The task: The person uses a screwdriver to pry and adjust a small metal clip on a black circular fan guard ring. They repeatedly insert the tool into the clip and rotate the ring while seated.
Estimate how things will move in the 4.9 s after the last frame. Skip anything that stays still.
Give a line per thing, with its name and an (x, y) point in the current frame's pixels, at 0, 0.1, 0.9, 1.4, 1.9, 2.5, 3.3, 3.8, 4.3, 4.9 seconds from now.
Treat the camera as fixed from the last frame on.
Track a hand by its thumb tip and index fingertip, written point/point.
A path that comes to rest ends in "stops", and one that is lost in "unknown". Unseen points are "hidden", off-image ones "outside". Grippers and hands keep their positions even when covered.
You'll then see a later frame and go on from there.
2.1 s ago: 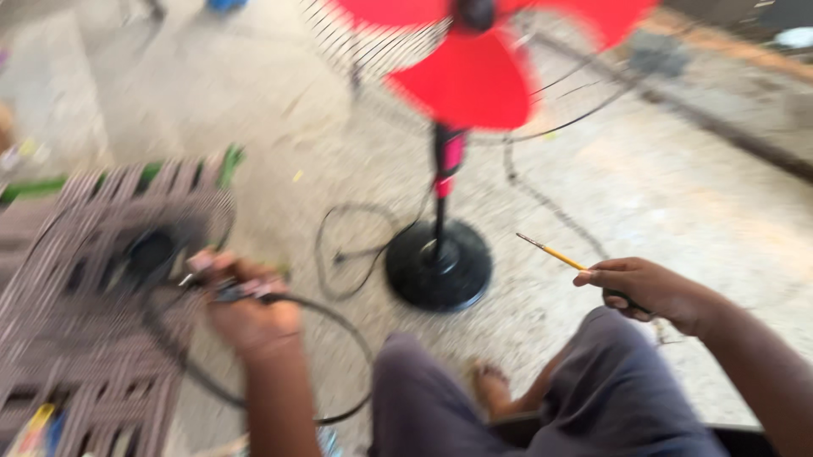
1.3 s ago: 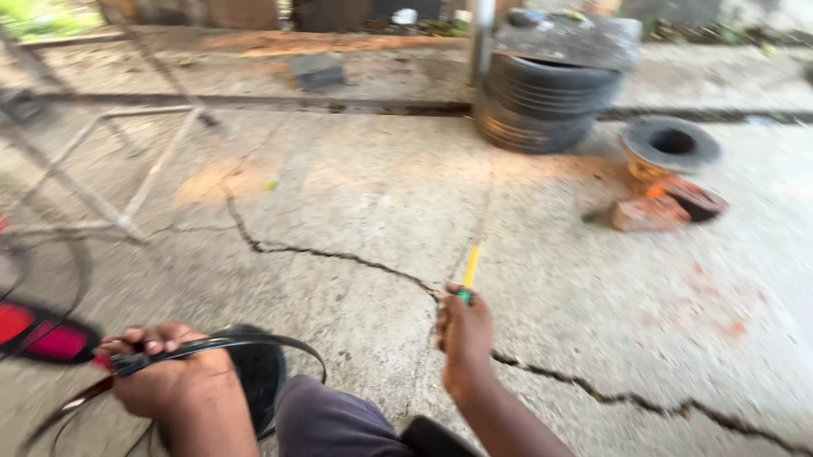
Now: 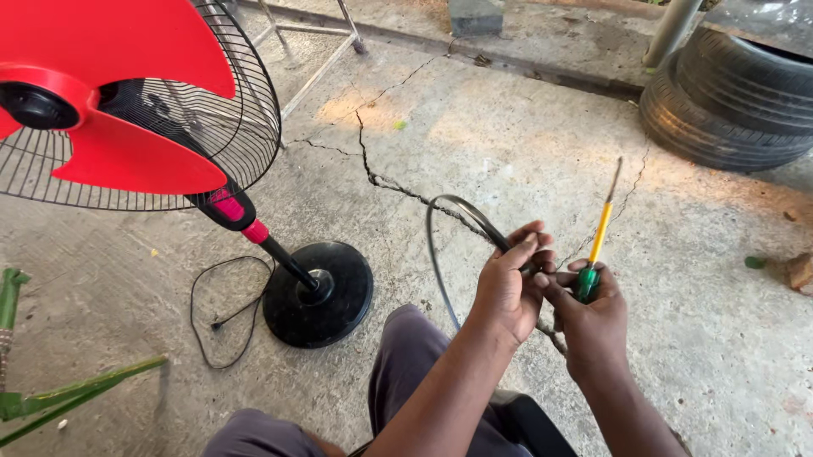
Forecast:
black fan guard ring: (470, 212) (485, 196) (499, 206) (550, 231) (476, 227) (438, 215) (450, 195) (406, 212) (405, 293) (438, 349)
yellow screwdriver with green handle: (598, 241) (605, 231) (621, 253) (631, 274) (648, 237) (580, 211) (588, 213) (585, 223) (585, 231) (574, 227)
left hand: (531, 239)/(537, 227) (530, 239)/(538, 225) (578, 245)/(596, 230) (685, 307)/(729, 293) (554, 251)/(567, 242) (518, 259)/(526, 249) (520, 256)/(539, 241) (509, 277)/(534, 235) (502, 282)/(534, 241) (508, 272)/(512, 240)
right hand: (545, 279)/(566, 271) (543, 273)/(573, 262) (580, 268)/(580, 267) (611, 280)/(617, 276) (591, 265)/(605, 256) (530, 267)/(555, 255) (537, 267)/(560, 256) (538, 275)/(560, 264) (535, 278)/(559, 266) (528, 281)/(548, 272)

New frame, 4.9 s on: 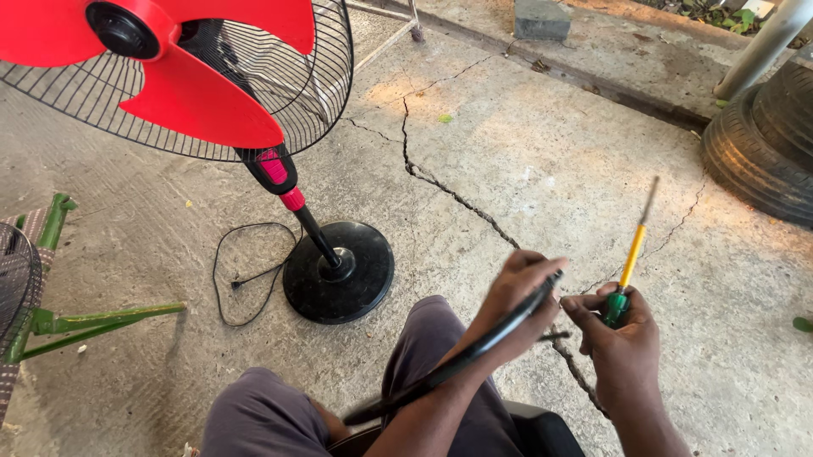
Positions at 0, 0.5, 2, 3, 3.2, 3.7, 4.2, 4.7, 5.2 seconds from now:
black fan guard ring: (464, 359) (415, 339) (453, 282) (451, 328) (444, 325) (442, 277) (452, 272) (443, 298) (438, 321)
yellow screwdriver with green handle: (630, 260) (532, 296) (631, 320) (609, 314) (608, 314) (639, 318) (658, 332) (645, 328) (637, 320)
left hand: (550, 295)/(561, 261) (480, 238)/(476, 194) (553, 246)/(576, 222) (554, 252)/(571, 223) (553, 255)/(574, 228) (559, 262)/(582, 243) (562, 272)/(582, 254) (558, 260)/(585, 246) (554, 262)/(580, 256)
right hand: (569, 308)/(591, 302) (531, 364)/(550, 351) (659, 395)/(670, 396) (631, 384)/(638, 389) (634, 386)/(639, 390) (684, 398)/(681, 392) (713, 422)/(699, 387) (669, 408)/(682, 401) (698, 396)/(688, 387)

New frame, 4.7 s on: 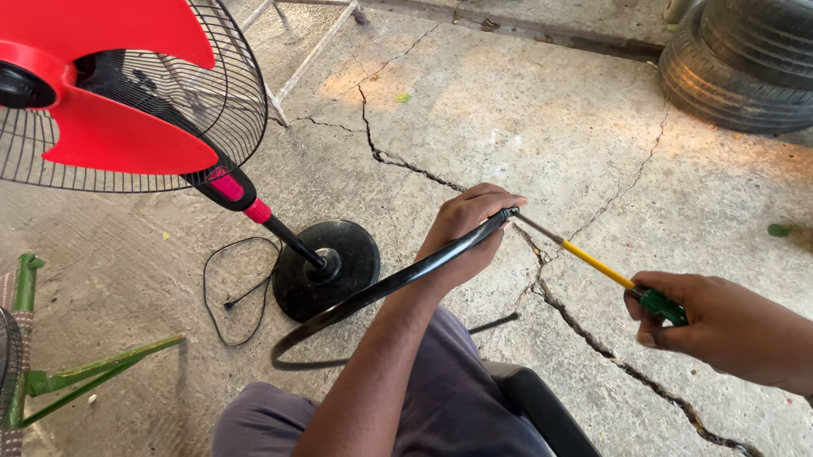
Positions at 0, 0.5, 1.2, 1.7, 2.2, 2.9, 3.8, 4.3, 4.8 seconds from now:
black fan guard ring: (400, 279) (402, 302) (401, 257) (400, 276) (402, 305) (412, 284) (394, 288) (378, 290) (407, 333)
yellow screwdriver with green handle: (600, 265) (589, 260) (618, 256) (615, 261) (608, 266) (657, 262) (675, 296) (651, 294) (571, 283)
left hand: (502, 219)/(523, 199) (501, 221)/(524, 209) (508, 232)/(524, 208) (501, 228)/(520, 196) (504, 234)/(529, 216) (530, 257)/(551, 233) (490, 215)/(486, 202) (461, 219)/(479, 216) (471, 240)/(484, 268)
right hand: (631, 336)/(643, 327) (653, 319)/(644, 313) (688, 324)/(676, 295) (673, 333)/(671, 306) (679, 331)/(671, 315) (773, 300)/(736, 290) (704, 369)/(706, 341) (680, 363)/(685, 342) (551, 343)/(569, 335)

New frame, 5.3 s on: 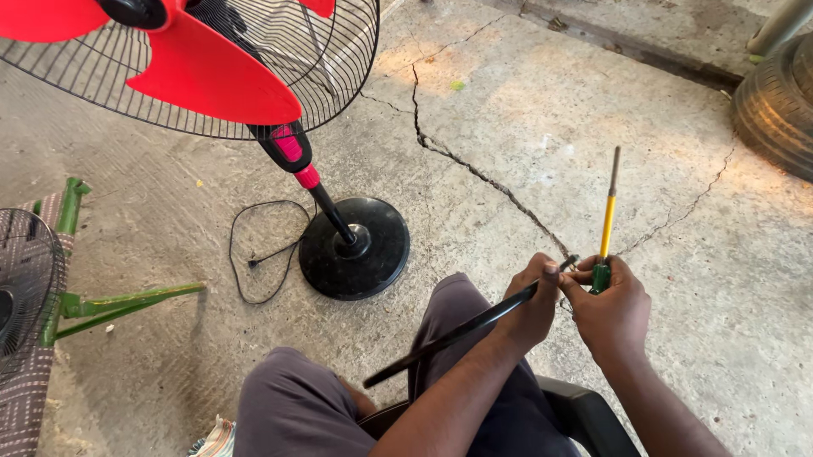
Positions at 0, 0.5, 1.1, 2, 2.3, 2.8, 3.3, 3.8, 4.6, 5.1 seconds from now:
black fan guard ring: (464, 330) (483, 351) (487, 359) (486, 355) (485, 357) (486, 357) (483, 358) (460, 335) (465, 190) (505, 250)
yellow screwdriver with green handle: (607, 228) (632, 222) (646, 232) (656, 232) (656, 232) (658, 233) (643, 241) (677, 252) (635, 334) (676, 299)
left hand: (556, 263)/(553, 280) (564, 280)/(567, 246) (572, 289)/(568, 246) (569, 287)/(566, 247) (569, 286)/(565, 247) (571, 286)/(567, 247) (570, 290)/(566, 254) (552, 273)/(559, 248) (560, 125)/(575, 108) (618, 161)/(638, 137)
right hand: (561, 275)/(583, 272) (580, 269)/(601, 268) (586, 268)/(607, 269) (590, 271)/(613, 267) (589, 269)/(613, 264) (587, 269)/(613, 264) (580, 270)/(603, 264) (614, 283)/(639, 284) (595, 343)/(608, 343) (632, 311)/(645, 296)

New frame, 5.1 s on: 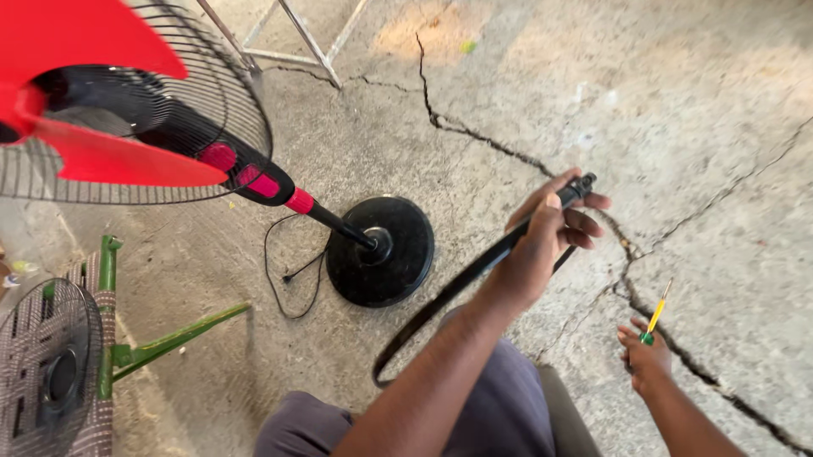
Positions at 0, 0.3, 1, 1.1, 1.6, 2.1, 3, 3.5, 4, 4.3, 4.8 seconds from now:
black fan guard ring: (457, 284) (478, 350) (458, 366) (438, 352) (422, 297) (451, 288) (450, 290) (458, 292) (456, 293) (453, 291) (453, 300)
yellow screwdriver with green handle: (657, 315) (654, 298) (659, 253) (657, 254) (657, 296) (625, 299) (620, 298) (607, 296) (592, 301) stops
left hand: (551, 198)/(575, 171) (560, 264)/(585, 233) (547, 315)/(587, 300) (535, 313)/(573, 302) (532, 292)/(547, 306) (559, 334)/(561, 323) (561, 351)/(569, 327) (559, 350)/(559, 331) (552, 364)/(551, 341) (550, 366)/(548, 343) (541, 359)/(537, 342)
right hand: (614, 329)/(627, 313) (617, 313)/(629, 295) (625, 275)/(631, 271) (620, 283)/(630, 284) (607, 332)/(616, 324) (577, 342)/(585, 328) (577, 345)/(579, 336) (574, 346)/(574, 339) (564, 354)/(565, 348) (562, 353)/(565, 348) (571, 350)/(571, 348)

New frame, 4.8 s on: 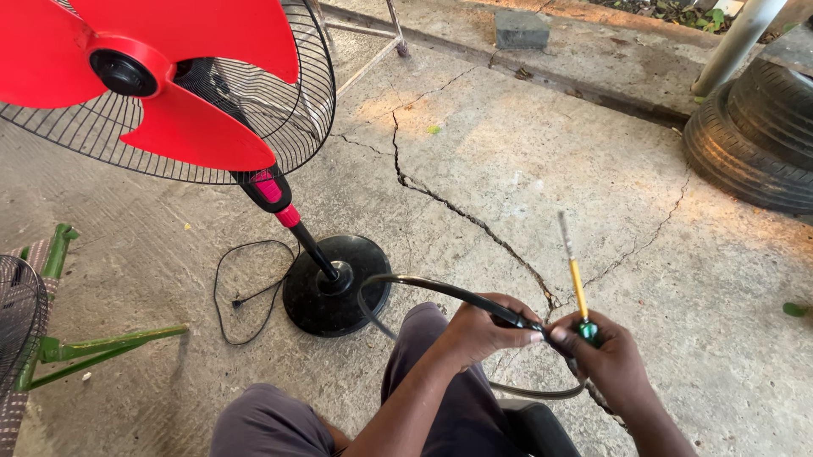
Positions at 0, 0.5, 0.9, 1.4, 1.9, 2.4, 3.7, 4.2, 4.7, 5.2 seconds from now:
black fan guard ring: (451, 291) (444, 302) (445, 305) (451, 306) (450, 306) (446, 305) (458, 307) stops
yellow screwdriver with green handle: (578, 291) (611, 314) (604, 322) (606, 324) (610, 314) (605, 313) (580, 324) (575, 320) (572, 313) (576, 309)
right hand: (560, 336)/(559, 335) (610, 325)/(603, 315) (603, 350)/(595, 332) (591, 352)/(591, 337) (589, 336)/(595, 333) (591, 333)/(581, 324) (557, 350)/(554, 345) stops

